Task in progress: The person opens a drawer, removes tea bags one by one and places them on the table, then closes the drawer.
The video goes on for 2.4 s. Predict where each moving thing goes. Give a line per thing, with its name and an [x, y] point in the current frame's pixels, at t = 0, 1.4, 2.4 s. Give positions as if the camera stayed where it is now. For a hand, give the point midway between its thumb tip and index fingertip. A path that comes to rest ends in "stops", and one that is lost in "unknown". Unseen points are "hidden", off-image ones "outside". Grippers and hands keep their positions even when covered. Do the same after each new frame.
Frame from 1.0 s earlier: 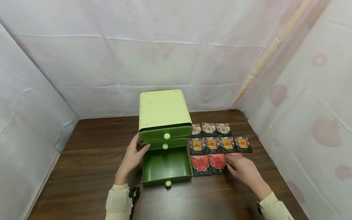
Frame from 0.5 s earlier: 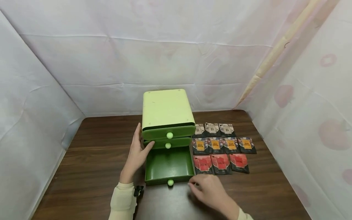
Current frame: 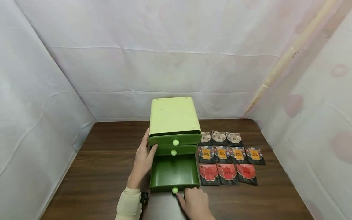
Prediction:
green plastic drawer with round knob: [174, 174] [174, 162] [173, 155]
right hand: [181, 203] [174, 177] [175, 161]

